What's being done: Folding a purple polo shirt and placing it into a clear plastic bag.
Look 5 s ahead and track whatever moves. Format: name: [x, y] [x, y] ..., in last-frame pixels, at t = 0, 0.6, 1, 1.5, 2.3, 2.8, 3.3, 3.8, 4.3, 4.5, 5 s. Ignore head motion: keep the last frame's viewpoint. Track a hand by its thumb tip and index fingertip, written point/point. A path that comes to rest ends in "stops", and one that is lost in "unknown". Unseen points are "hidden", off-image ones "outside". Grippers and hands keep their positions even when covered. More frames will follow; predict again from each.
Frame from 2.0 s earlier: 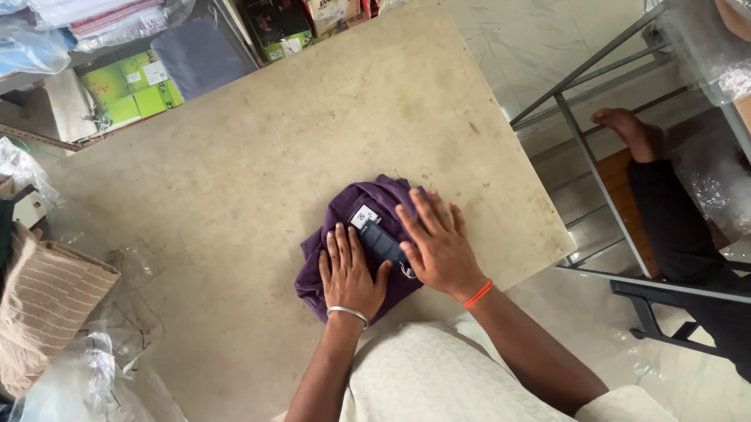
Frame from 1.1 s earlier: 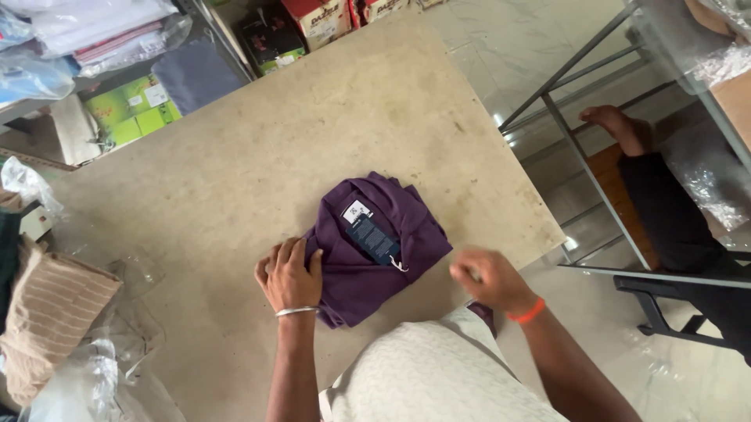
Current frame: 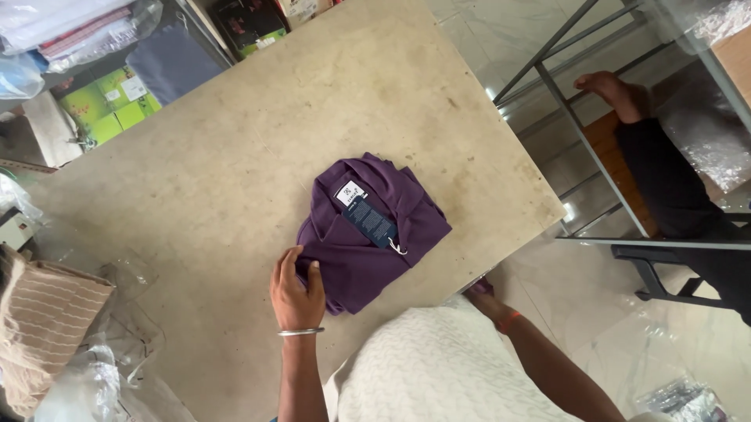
purple polo shirt: [371, 233] [371, 233] [371, 233] [371, 233] [371, 233] [371, 233] [371, 233] [371, 233] [370, 238] [379, 238] [464, 240]
clear plastic bag: hidden hidden hidden [511, 291] [286, 281] [219, 263] [223, 263] [242, 279] [240, 268] [239, 269] [259, 259]
left hand: [311, 262]/[299, 248] [303, 292]/[294, 280] [324, 310]/[323, 302] [326, 308]/[325, 302] [215, 416]/[241, 345] [195, 383]/[160, 360] [211, 372]/[152, 399] [327, 322]/[292, 290] [317, 302]/[282, 278] [315, 296]/[292, 269] [359, 285]/[346, 257]
right hand: [464, 289]/[459, 288] [463, 279]/[460, 263] [482, 282]/[480, 284] [538, 331]/[519, 313] [439, 298]/[417, 311] [394, 350]/[372, 288] [373, 286]/[363, 254] [360, 293]/[345, 269] [357, 251]/[346, 217] [369, 246]/[361, 216] [462, 235]/[479, 205]

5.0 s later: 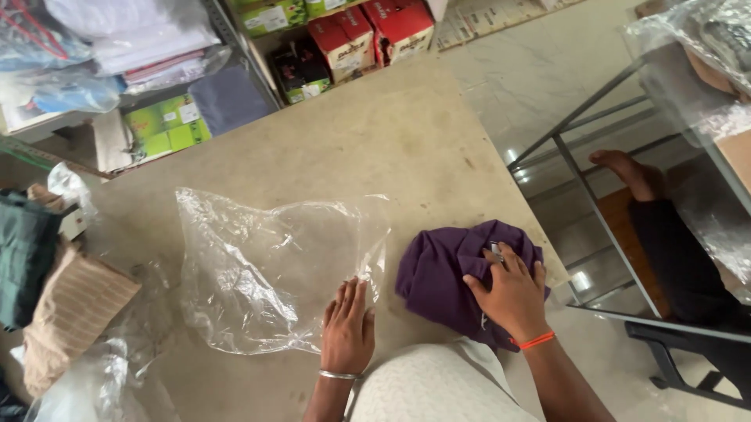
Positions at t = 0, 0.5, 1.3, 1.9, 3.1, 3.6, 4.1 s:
purple polo shirt: [472, 281] [476, 293] [460, 308] [432, 288] [418, 275] [421, 276] [418, 260]
clear plastic bag: [282, 272] [313, 251] [325, 241] [302, 216] [355, 178] [355, 175] [387, 153]
left hand: [368, 309]/[360, 281] [381, 315]/[379, 279] [387, 316]/[390, 280] [377, 312]/[392, 286] [356, 295]/[374, 289] [355, 283]/[346, 254] [339, 251]/[317, 213]
right hand: [470, 275]/[489, 250] [477, 269]/[474, 218] [450, 280]/[433, 266] [424, 263]/[422, 257] [427, 242]/[450, 225] [426, 236]/[426, 211] [434, 217]/[440, 204]

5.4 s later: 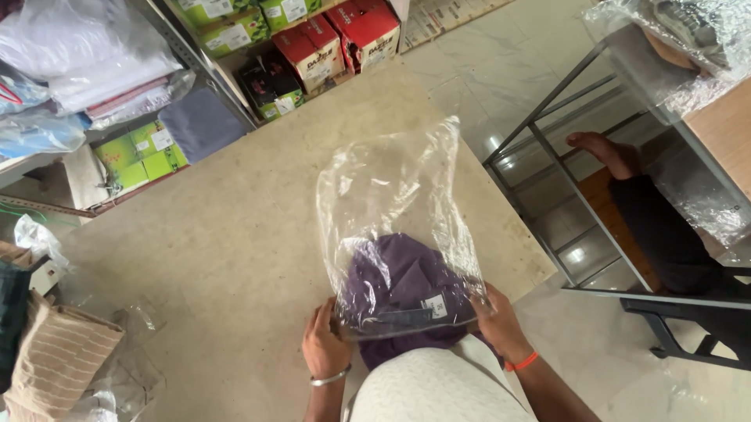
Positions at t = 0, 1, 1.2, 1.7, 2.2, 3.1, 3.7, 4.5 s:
purple polo shirt: [405, 298] [407, 269] [407, 266] [410, 269] [406, 257] [345, 219] [347, 220] [334, 224]
clear plastic bag: [399, 234] [363, 210] [364, 208] [357, 202] [353, 202] [322, 205] [332, 212] [318, 210]
left hand: [336, 324]/[332, 298] [357, 301]/[337, 283] [354, 300]/[337, 279] [351, 314]/[336, 282] [354, 311]/[341, 282] [354, 305]/[352, 279] [347, 309]/[345, 283] [337, 312]/[322, 284]
right hand: [471, 294]/[463, 282] [415, 315]/[425, 297] [386, 324]/[398, 284] [364, 288]/[370, 242] [351, 252]/[362, 210] [303, 217]/[296, 182] [344, 235]/[345, 196] [403, 236]/[423, 202]

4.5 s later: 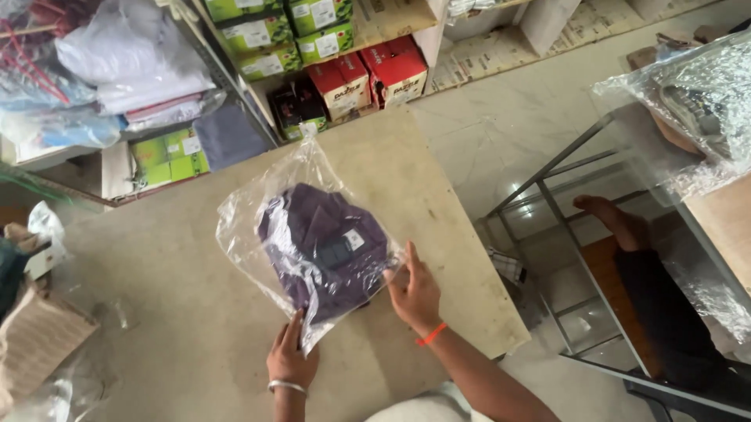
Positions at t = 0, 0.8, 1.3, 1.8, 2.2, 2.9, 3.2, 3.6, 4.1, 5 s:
purple polo shirt: [325, 250] [305, 236] [300, 304] [332, 312] [334, 316] [353, 315] [349, 326] stops
clear plastic bag: [307, 234] [305, 218] [355, 301] [369, 307] [371, 318] [373, 314] [364, 326] stops
left hand: [311, 338]/[301, 308] [199, 265]/[198, 249] outside [293, 337]/[264, 321] [297, 345]/[276, 333] [301, 358]/[269, 345] [301, 370]/[257, 351] [295, 375]/[238, 353] [345, 344]/[301, 311] [346, 326]/[309, 295]
right hand: [385, 273]/[410, 242] [403, 186]/[402, 185] [448, 181]/[443, 178] [451, 316]/[442, 309] [376, 340]/[383, 310] [398, 311]/[407, 277] [405, 321]/[409, 283] [439, 318]/[427, 293] [398, 368]/[398, 326] [364, 324]/[372, 282]

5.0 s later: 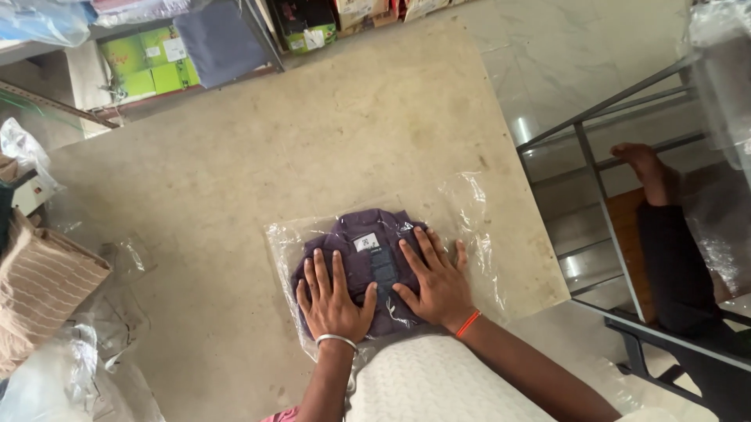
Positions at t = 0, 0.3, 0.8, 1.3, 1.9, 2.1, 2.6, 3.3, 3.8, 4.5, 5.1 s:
purple polo shirt: [368, 274] [368, 274] [368, 274] [368, 274] [368, 274] [368, 274] [368, 274] [368, 274] [368, 274] [368, 274] [363, 307]
clear plastic bag: [387, 267] [387, 267] [387, 267] [387, 267] [387, 267] [387, 267] [387, 267] [387, 267] [387, 267] [387, 267] [377, 299]
left hand: [372, 284]/[333, 250] [372, 282]/[332, 249] [372, 296]/[331, 265] [360, 283]/[343, 251] [353, 240]/[342, 212] [354, 244]/[343, 215] [352, 247]/[340, 218] [339, 250]/[324, 224] [354, 266]/[340, 235] [299, 277]/[295, 250] [314, 323]/[253, 276]
right hand: [393, 284]/[404, 240] [392, 282]/[402, 238] [411, 291]/[419, 245] [387, 285]/[387, 244] [364, 250]/[359, 218] [367, 255]/[362, 220] [377, 264]/[376, 231] [638, 284]/[692, 275] [615, 280]/[675, 272] [472, 307]/[502, 280] [489, 299]/[515, 273]

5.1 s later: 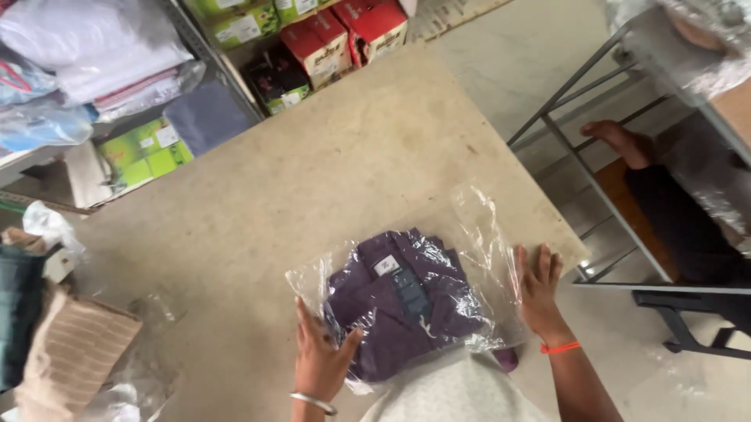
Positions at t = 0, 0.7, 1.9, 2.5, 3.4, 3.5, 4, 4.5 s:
purple polo shirt: [399, 304] [402, 295] [377, 291] [370, 280] stops
clear plastic bag: [411, 293] [416, 288] [401, 265] [390, 263] stops
left hand: [357, 328]/[289, 297] [338, 336]/[304, 294] [344, 317]/[305, 298] [383, 297]/[341, 268] [313, 308]/[309, 316] [320, 311]/[310, 315] [360, 326]/[309, 289] [353, 331]/[320, 294]
right hand: [516, 265]/[531, 237] [487, 273]/[503, 239] [506, 255]/[547, 200] [459, 272]/[479, 238] stops

